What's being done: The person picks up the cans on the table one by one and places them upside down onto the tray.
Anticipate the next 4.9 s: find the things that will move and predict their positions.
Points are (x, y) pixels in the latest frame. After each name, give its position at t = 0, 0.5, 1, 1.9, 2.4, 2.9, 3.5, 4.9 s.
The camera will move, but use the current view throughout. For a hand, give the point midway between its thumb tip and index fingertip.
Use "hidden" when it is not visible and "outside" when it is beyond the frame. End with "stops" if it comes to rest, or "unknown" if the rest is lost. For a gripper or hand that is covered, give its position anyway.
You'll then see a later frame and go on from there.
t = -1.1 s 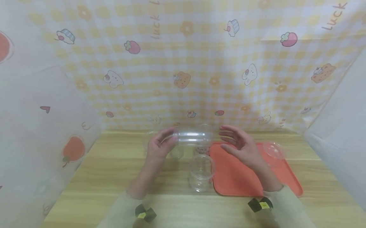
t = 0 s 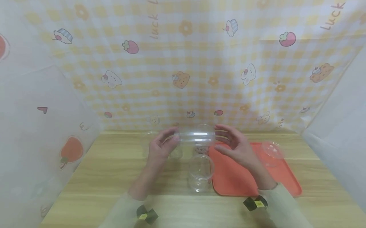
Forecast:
narrow clear plastic can: (195, 137) (197, 137) (198, 136) (212, 134) (217, 134) (223, 134) (229, 135) (244, 137)
left hand: (175, 134) (177, 135) (176, 136) (195, 162) (208, 168) stops
right hand: (214, 139) (212, 140) (214, 141) (227, 139) (232, 137) (238, 138) (245, 139) (260, 142)

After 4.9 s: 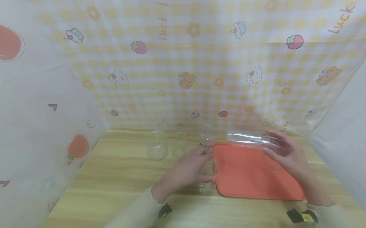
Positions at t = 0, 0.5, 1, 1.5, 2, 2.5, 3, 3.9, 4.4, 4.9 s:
narrow clear plastic can: (249, 139) (256, 140) (259, 140) (263, 142) (265, 144) (268, 151) (273, 155) (288, 162) (292, 170) (292, 173)
right hand: (265, 143) (273, 145) (277, 146) (282, 147) (285, 148) (287, 151) (292, 152) (299, 157) (298, 164) (294, 169)

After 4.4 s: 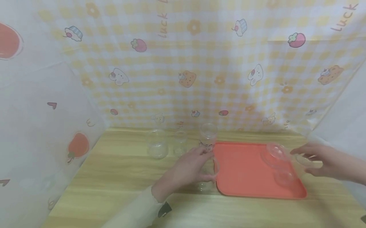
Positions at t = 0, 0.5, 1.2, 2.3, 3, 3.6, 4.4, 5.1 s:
wide clear plastic can: (205, 174) (205, 174) (205, 174) (205, 174) (204, 171) (201, 169) (206, 163) (212, 157)
left hand: (213, 168) (214, 169) (214, 169) (214, 169) (212, 166) (205, 161) (201, 154) (198, 150)
right hand: (299, 163) (295, 168) (294, 170) (292, 164) (295, 162) (294, 159) (290, 155) (288, 148)

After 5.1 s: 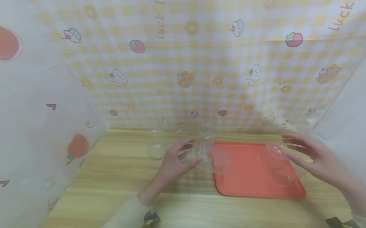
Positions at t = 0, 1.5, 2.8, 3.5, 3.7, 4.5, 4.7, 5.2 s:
wide clear plastic can: (210, 157) (217, 153) (224, 154) (225, 155) (225, 155) (227, 155) (228, 155) (231, 154)
left hand: (196, 150) (197, 145) (204, 146) (204, 147) (203, 147) (189, 149) (181, 148) (165, 140)
right hand: (286, 147) (265, 144) (239, 154) (239, 154) (238, 155) (241, 154) (242, 154) (246, 153)

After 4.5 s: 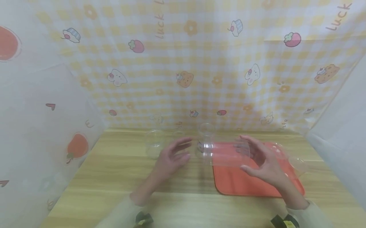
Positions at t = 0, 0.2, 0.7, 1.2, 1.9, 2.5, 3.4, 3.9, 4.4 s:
wide clear plastic can: (226, 154) (227, 154) (231, 153) (235, 152) (241, 150) (248, 148) (252, 147) (254, 145) (257, 142)
left hand: (188, 148) (181, 147) (164, 140) (158, 135) stops
right hand: (240, 153) (241, 153) (245, 152) (248, 151) (256, 150) (263, 149) (267, 148) (269, 145) (272, 140)

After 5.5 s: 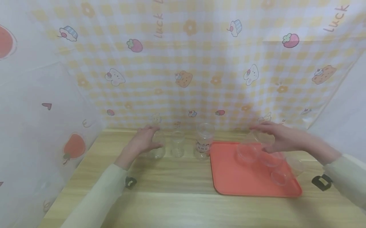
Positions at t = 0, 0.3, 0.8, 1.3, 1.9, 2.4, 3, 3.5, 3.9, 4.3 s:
short clear plastic can: (154, 144) (154, 144) (154, 144) (154, 144) (154, 144) (154, 144) (154, 144) (153, 145) (149, 149) (147, 152)
left hand: (158, 137) (158, 137) (158, 137) (158, 137) (158, 137) (158, 137) (158, 137) (156, 138) (151, 141) (149, 144)
right hand: (255, 140) (254, 142) (250, 144) (249, 144) (249, 140) (257, 140) (260, 146) (260, 149) (260, 152) (261, 153)

